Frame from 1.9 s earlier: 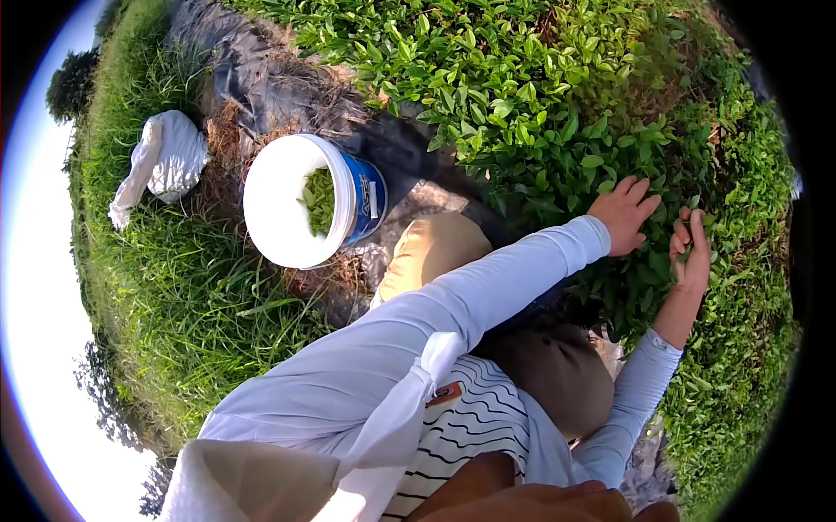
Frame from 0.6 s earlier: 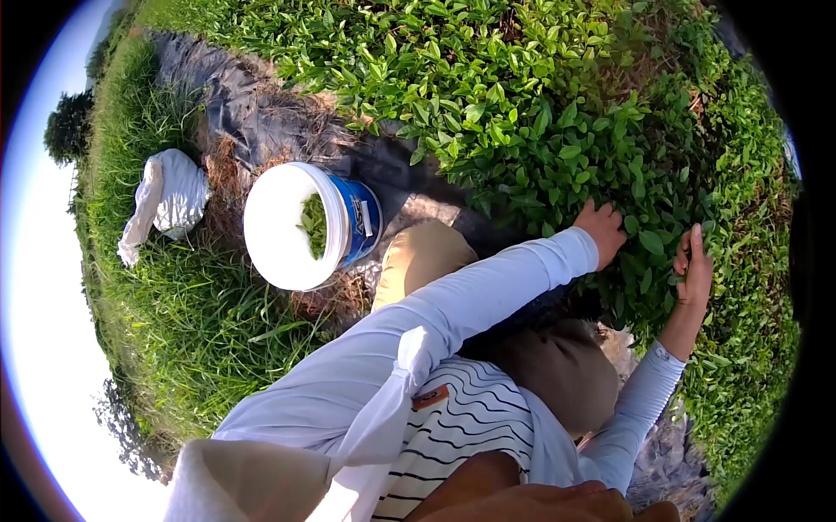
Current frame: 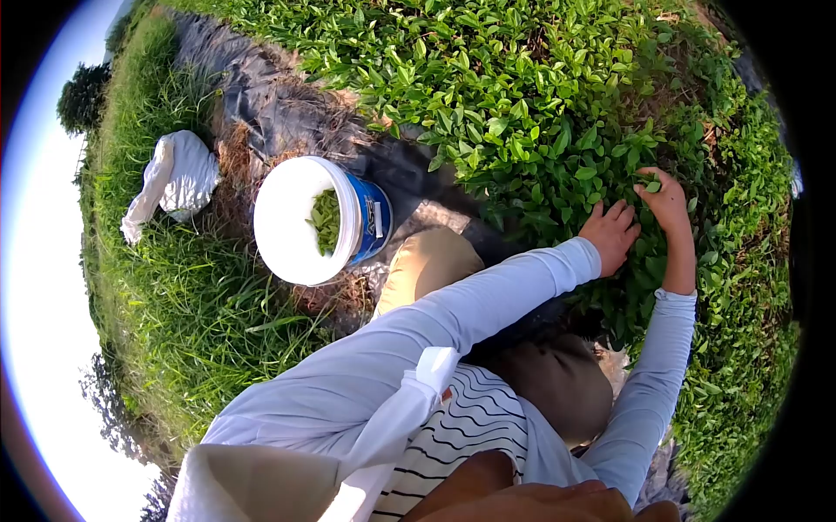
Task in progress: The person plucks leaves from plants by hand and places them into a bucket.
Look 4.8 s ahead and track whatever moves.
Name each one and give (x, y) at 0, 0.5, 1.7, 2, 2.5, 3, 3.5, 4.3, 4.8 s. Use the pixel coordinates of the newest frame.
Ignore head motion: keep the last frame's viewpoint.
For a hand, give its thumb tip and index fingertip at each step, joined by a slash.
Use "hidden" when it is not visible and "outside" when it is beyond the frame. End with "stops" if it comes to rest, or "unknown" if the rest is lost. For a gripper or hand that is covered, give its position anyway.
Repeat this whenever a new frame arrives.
handful of plucked green leaves: (650, 185) (658, 210) (655, 135) (669, 162) (571, 148) (294, 211) hidden hidden hidden
left hand: (622, 257)/(637, 225) (614, 258)/(625, 234) (612, 266)/(619, 246) (629, 318)/(637, 296) (652, 316)/(650, 294) (529, 182)/(528, 183) (599, 291)/(594, 281) (610, 282)/(603, 277) (624, 293)/(625, 286)
right hand: (637, 184)/(643, 176) (655, 170)/(654, 171) (638, 129)/(664, 131) (655, 145)/(661, 150) (554, 98)/(552, 103) (302, 218)/(289, 197) (522, 95)/(528, 87) (515, 74)/(531, 47) (573, 75)/(574, 73)

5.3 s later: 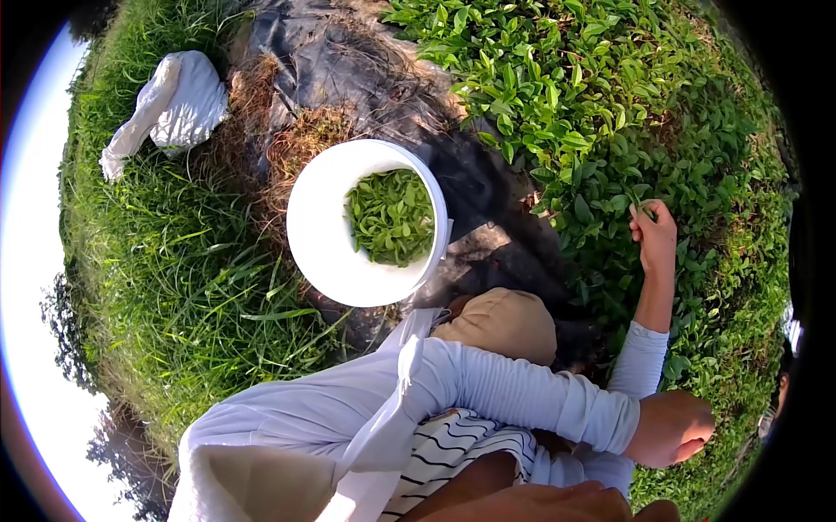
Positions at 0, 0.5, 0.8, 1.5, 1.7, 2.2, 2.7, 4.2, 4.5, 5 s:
handful of plucked green leaves: (641, 209) (648, 217) (652, 223) (671, 167) (678, 221) (700, 151) (691, 118) (654, 95) (640, 56) (666, 97)
left hand: (692, 451)/(691, 445) (688, 454)/(688, 448) (685, 456)/(683, 449) (686, 449)/(688, 438) (678, 449)/(683, 439) (701, 408)/(702, 395) (704, 364)/(705, 352) (697, 361)/(696, 346) (703, 323)/(701, 314) (694, 325)/(698, 315)
right hand: (639, 203)/(643, 202) (638, 187)/(663, 171) (642, 213)/(644, 212) (665, 173)/(680, 151) (662, 207)/(669, 204) (694, 144)/(710, 147) (681, 117)/(707, 114) (657, 89)/(659, 86) (627, 59)/(641, 43) (664, 71)/(665, 74)

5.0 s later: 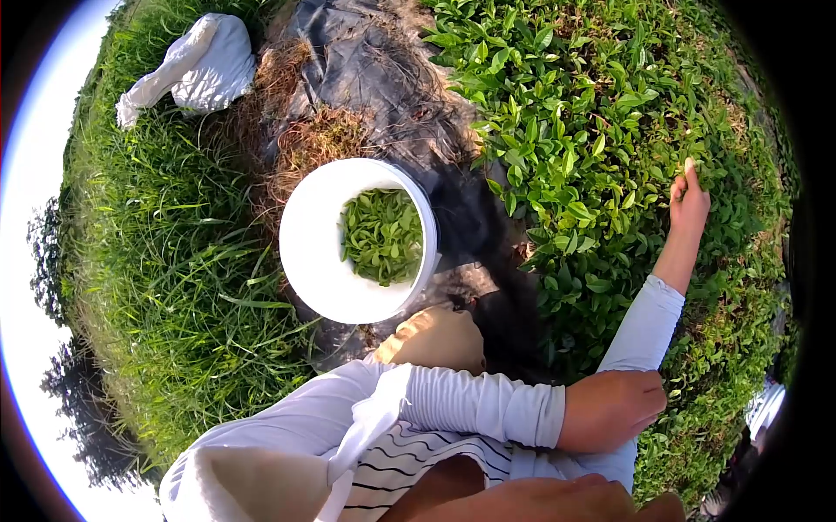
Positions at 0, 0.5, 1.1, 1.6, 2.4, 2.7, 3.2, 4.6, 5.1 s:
white and blue plastic bucket: (359, 240) (359, 240) (359, 240) (359, 240) (359, 240) (359, 240) (359, 240) (377, 240) (373, 238)
handful of plucked green leaves: (682, 184) (693, 149) (341, 225) hidden hidden hidden hidden hidden hidden
left hand: (641, 418)/(647, 410) (659, 397)/(659, 389) (660, 434)/(662, 423) (643, 457)/(644, 447) (641, 455)/(638, 449) (637, 461)/(641, 451) (636, 456)/(637, 447) (438, 287)/(427, 279) (431, 282)/(417, 278)
right hand: (687, 159)/(688, 161) (677, 138)/(681, 144) (373, 260)/(344, 213) (692, 200)/(697, 201) (687, 181)/(689, 182) (676, 209)/(678, 204) (711, 303)/(711, 302) (708, 310)/(710, 303) (704, 315)/(704, 307)

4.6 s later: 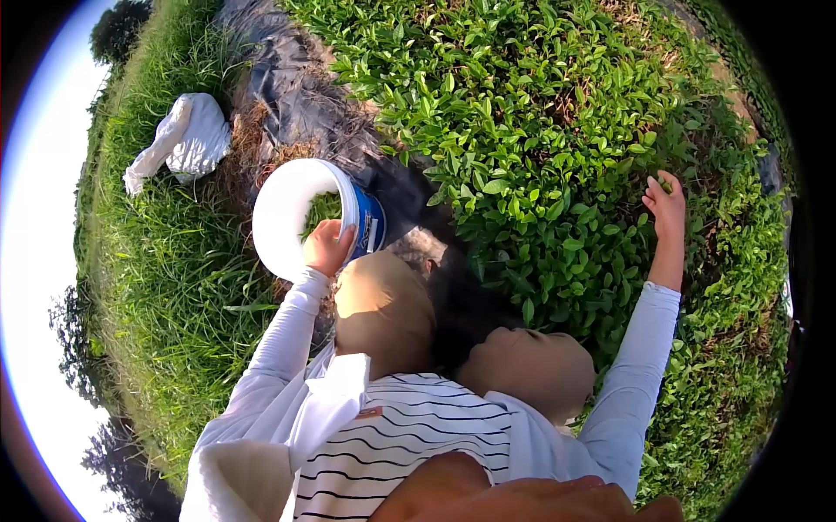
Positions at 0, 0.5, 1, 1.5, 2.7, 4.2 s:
white and blue plastic bucket: (319, 219) (318, 219) (319, 219) (317, 218) (315, 218) (218, 267)
handful of plucked green leaves: (661, 188) (644, 181) (684, 148) (675, 138) (632, 83) hidden
left hand: (352, 228)/(346, 227) (348, 227)/(341, 230) (346, 229)/(341, 233) (346, 229)/(339, 233) (345, 229)/(340, 234) (248, 280)/(232, 271)
right hand: (654, 178)/(658, 174) (639, 176)/(638, 171) (678, 141)/(680, 143) (662, 130)/(669, 133) (619, 81)/(627, 84) (624, 90)/(625, 84)

